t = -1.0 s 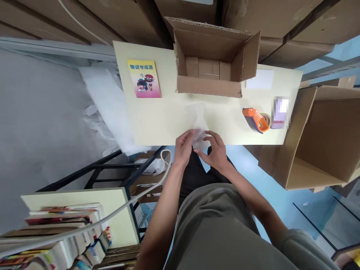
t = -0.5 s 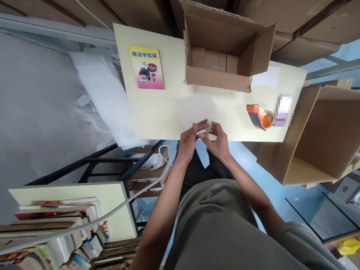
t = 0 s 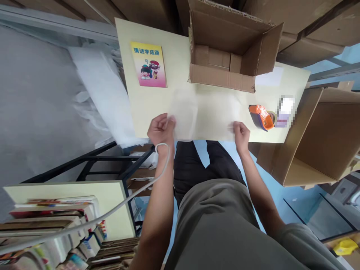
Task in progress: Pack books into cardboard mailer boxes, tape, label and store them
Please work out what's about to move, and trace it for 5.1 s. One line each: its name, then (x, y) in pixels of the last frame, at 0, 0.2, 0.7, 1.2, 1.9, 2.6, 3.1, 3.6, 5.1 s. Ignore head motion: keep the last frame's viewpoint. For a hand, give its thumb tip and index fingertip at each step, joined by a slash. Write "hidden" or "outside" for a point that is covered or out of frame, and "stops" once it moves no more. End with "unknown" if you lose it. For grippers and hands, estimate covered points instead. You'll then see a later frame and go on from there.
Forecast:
translucent white foam wrap sheet: (204, 115) (201, 114) (196, 116) (196, 116) (196, 116) (195, 112) (197, 113) (196, 115) (193, 115)
yellow and pink children's book: (149, 65) (149, 65) (149, 65) (141, 67) (224, 120) (222, 120) (223, 118) (222, 117) (219, 118)
left hand: (174, 116)/(168, 116) (161, 115)/(156, 114) (157, 96)/(141, 92) (138, 75)/(136, 86) (221, 128)/(217, 124) (217, 127)/(214, 125) (218, 125)/(214, 122) (224, 121)/(224, 121) (217, 130)/(218, 132)
right hand: (235, 120)/(231, 129) (242, 119)/(240, 129) (229, 129)/(231, 125) (219, 131)/(221, 128) (234, 125)/(233, 124) (241, 125)/(240, 126) (241, 126)/(241, 127) (222, 129)/(219, 126) (227, 120)/(226, 117)

